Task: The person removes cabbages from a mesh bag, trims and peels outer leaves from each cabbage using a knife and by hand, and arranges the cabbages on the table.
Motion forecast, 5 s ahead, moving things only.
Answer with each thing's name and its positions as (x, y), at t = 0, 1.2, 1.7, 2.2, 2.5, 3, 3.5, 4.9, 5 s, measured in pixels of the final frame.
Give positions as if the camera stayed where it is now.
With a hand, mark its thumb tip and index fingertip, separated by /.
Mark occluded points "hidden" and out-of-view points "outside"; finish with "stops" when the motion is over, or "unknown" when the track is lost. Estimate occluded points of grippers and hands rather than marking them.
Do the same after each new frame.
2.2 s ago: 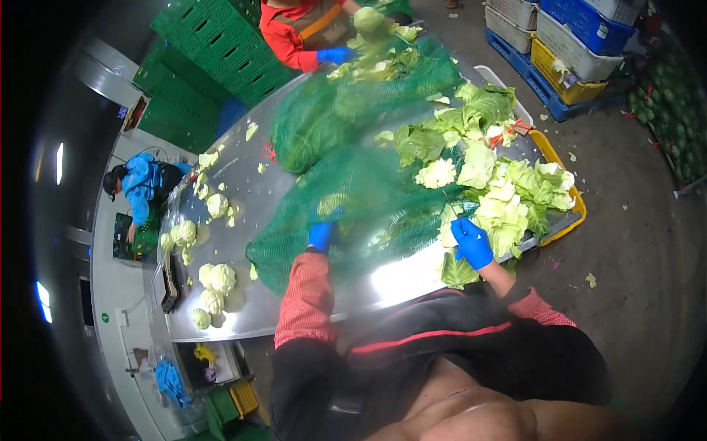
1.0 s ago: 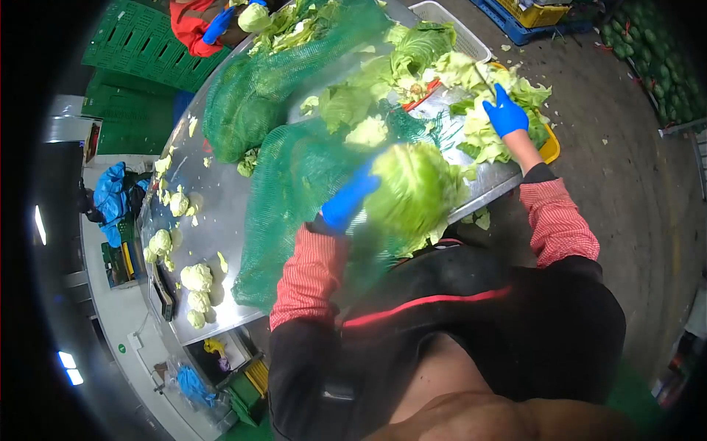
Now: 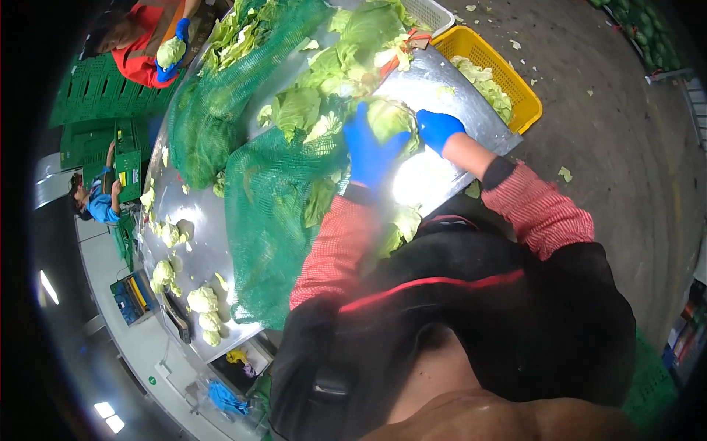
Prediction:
knife: (412, 114) (425, 109) (448, 77) (417, 105) (428, 114) (442, 121) hidden hidden hidden
cabbage head: (389, 127) (397, 149) (383, 157) (402, 149) (415, 147) (411, 136) (407, 151) (402, 169) (391, 162)
left hand: (406, 140)/(361, 108) (398, 151)/(371, 128) (381, 161)/(358, 140) (395, 152)/(376, 129) (412, 149)/(383, 126) (408, 135)/(383, 117) (404, 166)/(383, 133) (404, 172)/(381, 142) (382, 152)/(373, 139)
right hand: (423, 128)/(422, 124) (432, 127)/(440, 125) (436, 98)/(449, 90) (407, 133)/(420, 101) (432, 143)/(437, 124) (455, 134)/(456, 132) (448, 112)/(449, 100) (416, 116)/(422, 103) (414, 118)/(426, 97)

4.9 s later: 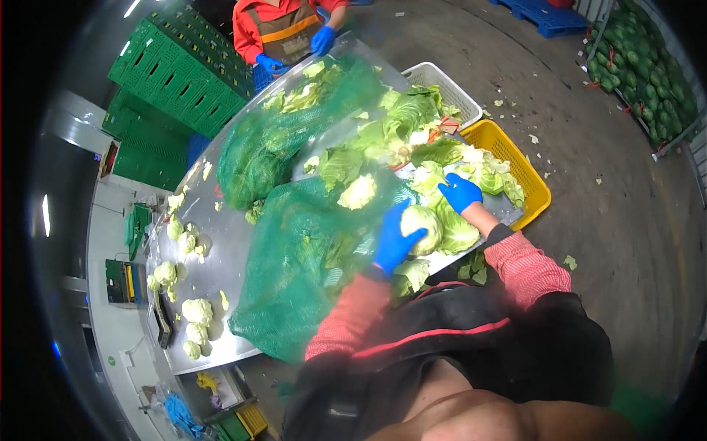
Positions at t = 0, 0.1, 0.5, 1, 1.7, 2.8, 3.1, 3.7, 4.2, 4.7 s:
knife: hidden hidden hidden hidden hidden (441, 170) (431, 190) (438, 181) (444, 174) hidden
cabbage head: (420, 228) (411, 223) (424, 200) (442, 194) (440, 191) (419, 213) (417, 216) (411, 210) (430, 195) (438, 185)
left hand: (421, 230)/(405, 203) (405, 212)/(398, 201) (436, 215)/(412, 177) (450, 222)/(430, 174) (452, 212)/(424, 169) (431, 228)/(412, 192) (423, 218)/(405, 193) (387, 198)/(415, 197) (436, 210)/(415, 177) (452, 202)/(421, 172)
right hand: (437, 188)/(443, 179) (435, 187)/(447, 173) (433, 200)/(438, 178) (460, 192)/(460, 183) (454, 183)/(469, 169) (438, 187)/(447, 176) (428, 214)/(439, 189) (458, 179)/(469, 162) (444, 196)/(447, 172) (470, 193)/(470, 190)

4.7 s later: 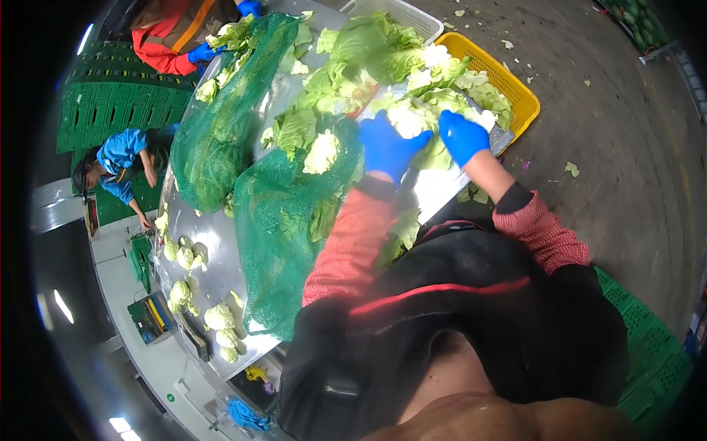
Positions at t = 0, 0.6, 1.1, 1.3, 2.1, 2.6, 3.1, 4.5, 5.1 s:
knife: hidden hidden (388, 115) (390, 122) (391, 106) (412, 137) hidden hidden hidden
cabbage head: (407, 123) (377, 141) (365, 148) (362, 150) (376, 154) (402, 145) (415, 154) (389, 154) (387, 156)
left hand: (427, 140)/(384, 114) (374, 143)/(370, 129) (322, 152)/(358, 129) (323, 156)/(353, 135) (393, 167)/(354, 137) (425, 160)/(379, 131) (431, 176)/(394, 134) (408, 163)/(362, 128) (406, 165)/(362, 129)
right hand: (445, 123)/(445, 120) (440, 113)/(444, 102) (386, 149)/(387, 117) (395, 146)/(398, 126) (410, 126)/(407, 121) (441, 151)/(441, 150) (424, 129)/(431, 116) (430, 128)/(433, 130) (394, 145)/(402, 119)

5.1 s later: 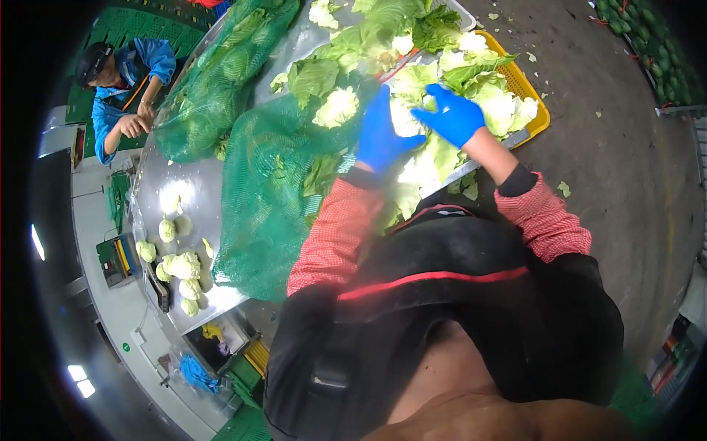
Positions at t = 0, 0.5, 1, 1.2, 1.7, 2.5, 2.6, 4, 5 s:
knife: hidden (434, 81) (419, 67) (410, 74) (414, 97) hidden hidden (424, 102) (377, 111)
cabbage head: (404, 121) (384, 132) (371, 111) (381, 101) (390, 113) (394, 118) (391, 118) (384, 144) (384, 138)
left hand: (420, 136)/(387, 89) (386, 141)/(364, 109) (347, 120)/(368, 93) (357, 129)/(370, 104) (404, 128)/(365, 99) (407, 134)/(372, 98) (407, 134)/(370, 99) (390, 141)/(360, 124) (402, 151)/(368, 112)
right hand: (416, 112)/(428, 91) (436, 95)/(440, 91) (419, 98)/(422, 84) (419, 97)/(416, 86) (420, 108)/(419, 108) (407, 99)/(421, 95) (409, 105)/(418, 102) (430, 121)/(437, 105) (389, 129)/(392, 96)

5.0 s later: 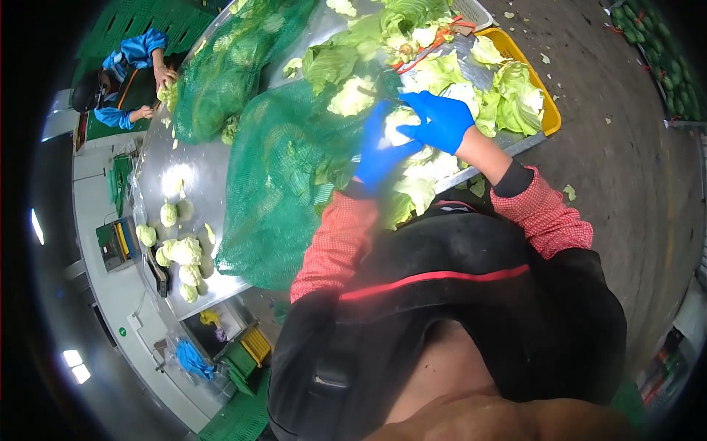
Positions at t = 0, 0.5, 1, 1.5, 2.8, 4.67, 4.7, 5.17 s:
knife: (398, 101) (463, 78) (437, 74) (432, 86) (441, 74) hidden hidden hidden
cabbage head: (402, 129) (400, 122) (404, 121) (410, 131) (393, 128) (204, 274) stops
green mesh bag: (278, 179) (278, 179) (278, 179) (278, 179) (278, 179) (274, 157) (279, 146) (488, 54)
left hand: (419, 144)/(387, 102) (376, 116)/(386, 100) (371, 113)/(387, 97) (400, 129)/(392, 95) (362, 123)/(390, 108) unknown
right hand: (409, 121)/(413, 88) (471, 95)/(476, 90) (444, 101)/(444, 99) (441, 114)/(434, 105) (449, 116)/(447, 80) (271, 41)/(265, 29) (288, 35)/(276, 21) unknown

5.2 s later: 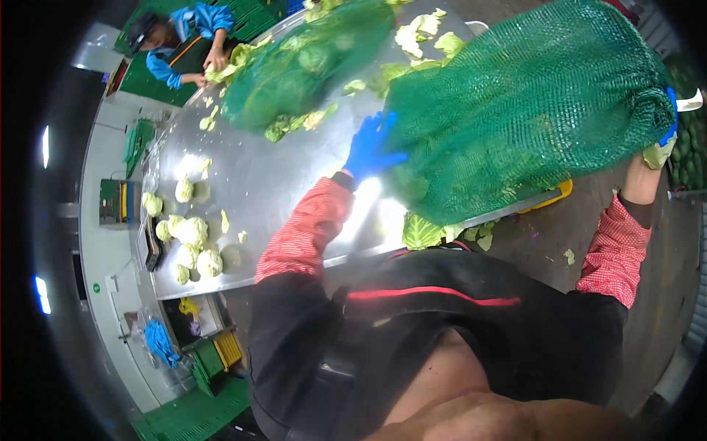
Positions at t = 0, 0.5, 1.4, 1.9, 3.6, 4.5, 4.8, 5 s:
knife: (687, 104) (644, 112) (597, 118) (570, 122) (305, 220) (248, 216) (237, 182) (229, 176)
green mesh bag: (525, 116) (460, 70) (415, 107) (426, 139) (295, 352) (257, 341) stops
left hand: (398, 146)/(392, 118) outside (298, 64)/(289, 36) (323, 162)/(319, 149) (314, 361)/(305, 370) (234, 285)/(205, 290) (228, 258)/(199, 267) (225, 257)/(200, 264)
right hand: (657, 102)/(650, 85) (610, 106)/(606, 94) (542, 107)/(535, 100) (551, 123)/(546, 122) (321, 235)/(317, 232) (249, 224)/(258, 228) (232, 190)/(244, 190) (224, 184)/(235, 184)

